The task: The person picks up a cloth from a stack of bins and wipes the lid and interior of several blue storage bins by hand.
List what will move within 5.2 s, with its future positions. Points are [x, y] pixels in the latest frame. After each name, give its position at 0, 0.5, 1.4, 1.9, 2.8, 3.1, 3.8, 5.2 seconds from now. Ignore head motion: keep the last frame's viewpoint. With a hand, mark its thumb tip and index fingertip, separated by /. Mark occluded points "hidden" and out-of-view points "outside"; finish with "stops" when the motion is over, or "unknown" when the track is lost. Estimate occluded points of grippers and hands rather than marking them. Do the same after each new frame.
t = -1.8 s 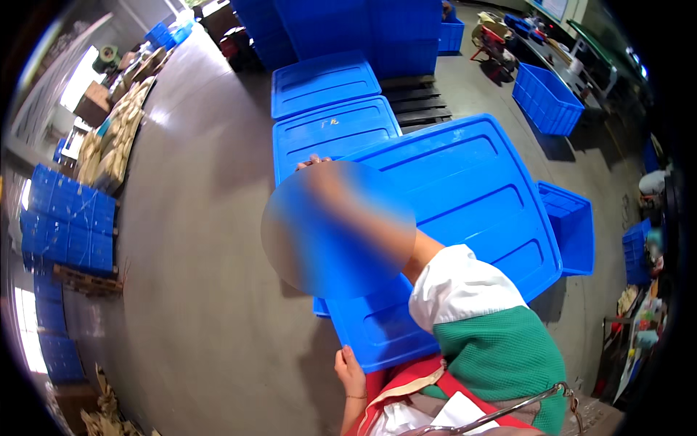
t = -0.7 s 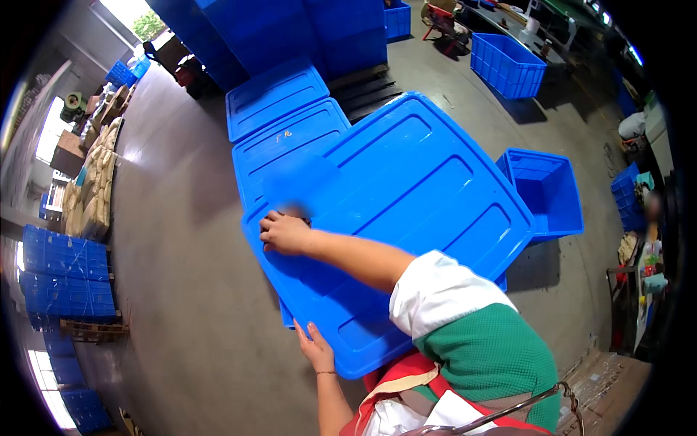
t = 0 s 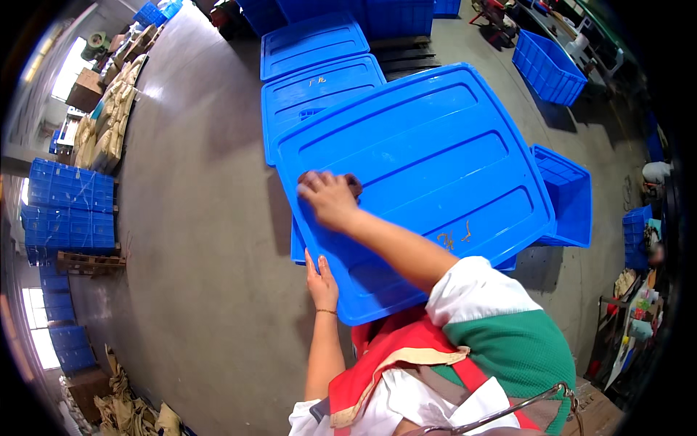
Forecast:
brown cloth: [332, 185] [456, 135] [357, 258] [448, 237] [398, 282] [425, 271] [487, 170] [508, 177]
blue plastic bin lid: [408, 185] [405, 191] [410, 201] [399, 205] [419, 195] [414, 190] [439, 179] [440, 178]
left hand: [323, 256]/[307, 249] [324, 250]/[312, 243] [317, 245]/[310, 236] [315, 243]/[310, 235] [303, 244]/[299, 237] [296, 246]/[292, 240] [400, 192]/[378, 165] [409, 177]/[403, 153]
right hand: [325, 194]/[313, 183] [447, 141]/[445, 127] [351, 265]/[340, 255] [446, 242]/[447, 229] [391, 308]/[376, 302] [411, 305]/[398, 299] [476, 163]/[477, 146] [504, 159]/[505, 148]

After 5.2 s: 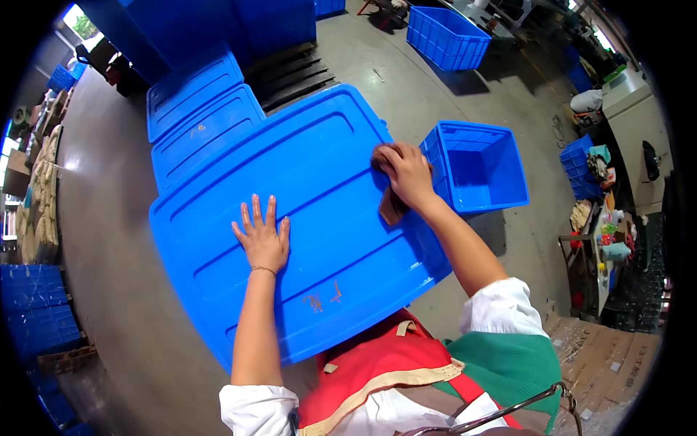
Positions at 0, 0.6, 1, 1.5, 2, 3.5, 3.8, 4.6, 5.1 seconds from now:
brown cloth: [392, 185] [357, 167] [379, 192] [390, 231] [392, 242] [411, 275] [370, 225] [379, 206] [391, 241]
blue plastic bin lid: [303, 223] [297, 229] [294, 233] [320, 233] [319, 225] [299, 221] stops
blue plastic bin lid: [401, 291] [401, 291] [401, 291] [401, 291] hidden [381, 246] [371, 244] [347, 247] [345, 249]
right hand: [383, 167]/[380, 154] [339, 147]/[346, 142] [362, 189]/[368, 180] [368, 237]/[370, 227] [374, 242]/[382, 235] [414, 276]/[414, 267] [372, 227]/[373, 221] [376, 207]/[377, 203] [391, 243]/[392, 238]

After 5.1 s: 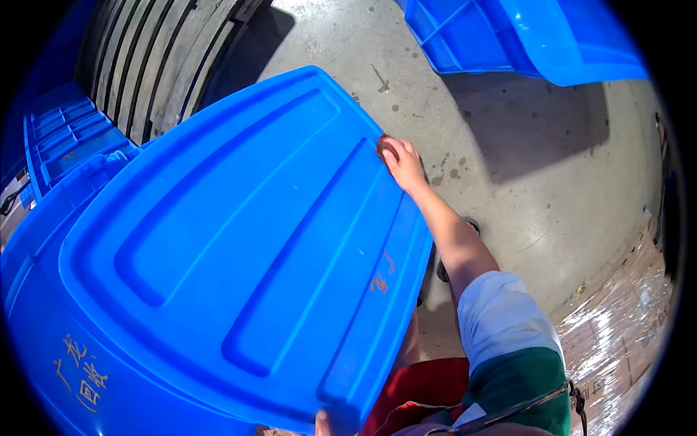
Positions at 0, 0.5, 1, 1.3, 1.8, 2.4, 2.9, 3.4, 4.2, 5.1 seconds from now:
brown cloth: [384, 147] [409, 214] [406, 161] [404, 157] [557, 265] outside outside outside hidden outside
blue plastic bin lid: [261, 240] [267, 247] [269, 241] [273, 227] [291, 246] outside stops
open blue plastic storage bin: [523, 35] [523, 35] [523, 35] [523, 35] [523, 35] outside hidden hidden hidden hidden
left hand: [320, 399]/[293, 393] [302, 397]/[279, 383] [307, 401]/[275, 387] [303, 400]/[269, 387] [330, 419]/[299, 417] unknown
right hand: [385, 152]/[386, 139] [407, 207]/[410, 196] [406, 167]/[405, 158] [387, 159]/[386, 152] [576, 242]/[568, 213] outside outside outside outside outside

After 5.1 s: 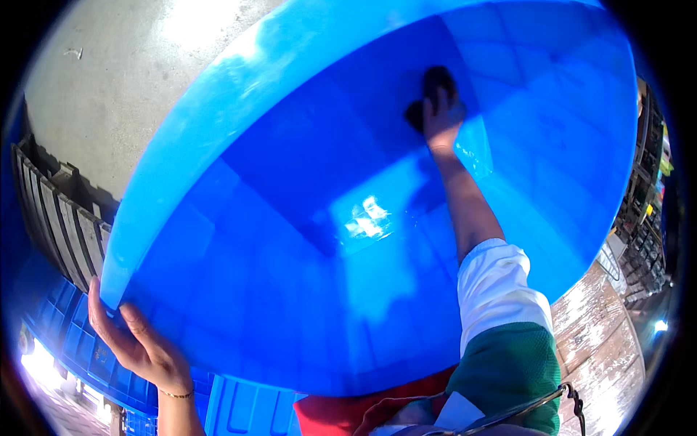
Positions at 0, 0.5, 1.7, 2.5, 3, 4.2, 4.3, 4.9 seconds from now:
brown cloth: [431, 96] [359, 95] [416, 222] [410, 247] [490, 183] [433, 318] [418, 316] [469, 264]
open blue plastic storage bin: [365, 196] [405, 173] [400, 209] [359, 139] [361, 189] [402, 175] [398, 174] [400, 219]
left hand: [119, 307]/[92, 280] [117, 302]/[92, 279] [331, 371]/[314, 361] [279, 369]/[210, 355] [356, 360]/[343, 349] [177, 292]/[131, 274] [143, 272]/[87, 251] [314, 361]/[288, 339]
right hand: [419, 107]/[428, 95] [353, 117]/[346, 101] [415, 227]/[419, 225] [418, 271]/[407, 257] [476, 209]/[482, 185] [435, 360]/[442, 317] [415, 360]/[426, 317] [474, 295]/[468, 274]

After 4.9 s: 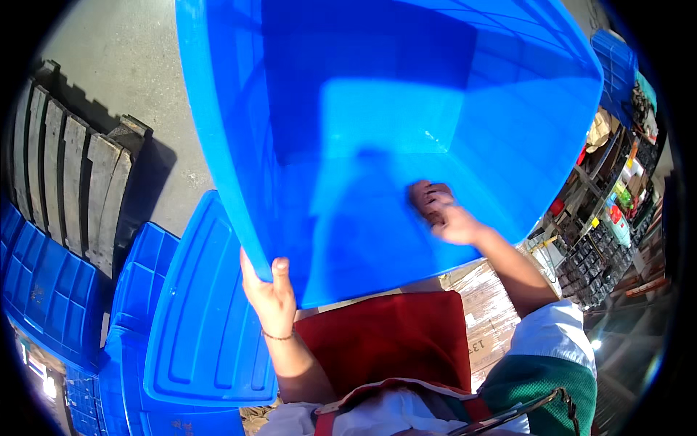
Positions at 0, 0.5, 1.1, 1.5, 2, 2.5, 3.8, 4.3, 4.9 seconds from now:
brown cloth: [427, 199] [287, 182] [315, 211] [458, 205] [378, 128] [442, 161] [437, 149] [465, 197] [519, 292]
open blue plastic storage bin: [376, 136] [371, 134] [400, 139] [400, 137] [397, 134] [402, 135] [403, 118] [422, 113] [439, 97]
left hand: [284, 251]/[254, 233] [264, 256]/[246, 261] [240, 247]/[221, 254] [243, 243]/[228, 247] [228, 253]/[216, 261] [225, 247]/[213, 254] [223, 255]/[211, 254] [243, 213]/[213, 216] unknown
right hand: [431, 229]/[425, 210] [296, 198]/[286, 184] [333, 251]/[324, 236] [457, 227]/[455, 217] [395, 145]/[389, 140] [440, 174]/[442, 164] [435, 168]/[433, 163] [461, 215]/[461, 209] [505, 303]/[510, 290]

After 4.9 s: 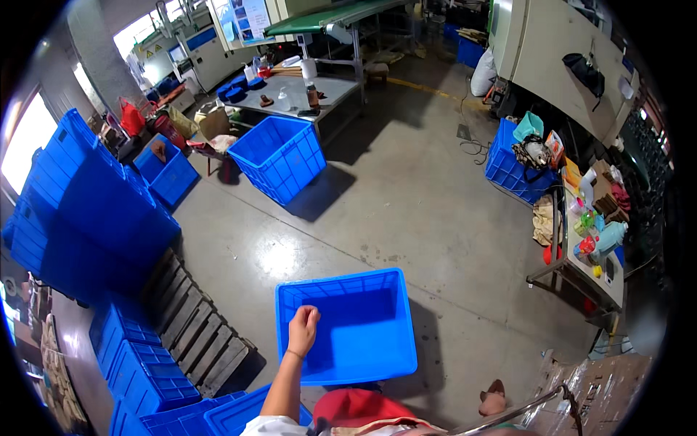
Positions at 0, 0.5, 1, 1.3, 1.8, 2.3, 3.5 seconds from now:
brown cloth: [494, 393] [516, 340] [528, 290] [537, 272] [516, 178] [488, 115] [476, 71]
left hand: [315, 310]/[315, 311] [569, 412]/[562, 336] unknown
right hand: [481, 407]/[485, 398] [522, 363]/[524, 362] [528, 291]/[527, 288] [531, 268]/[532, 274] [522, 240]/[524, 243] [489, 115]/[489, 113] [479, 71]/[482, 73]

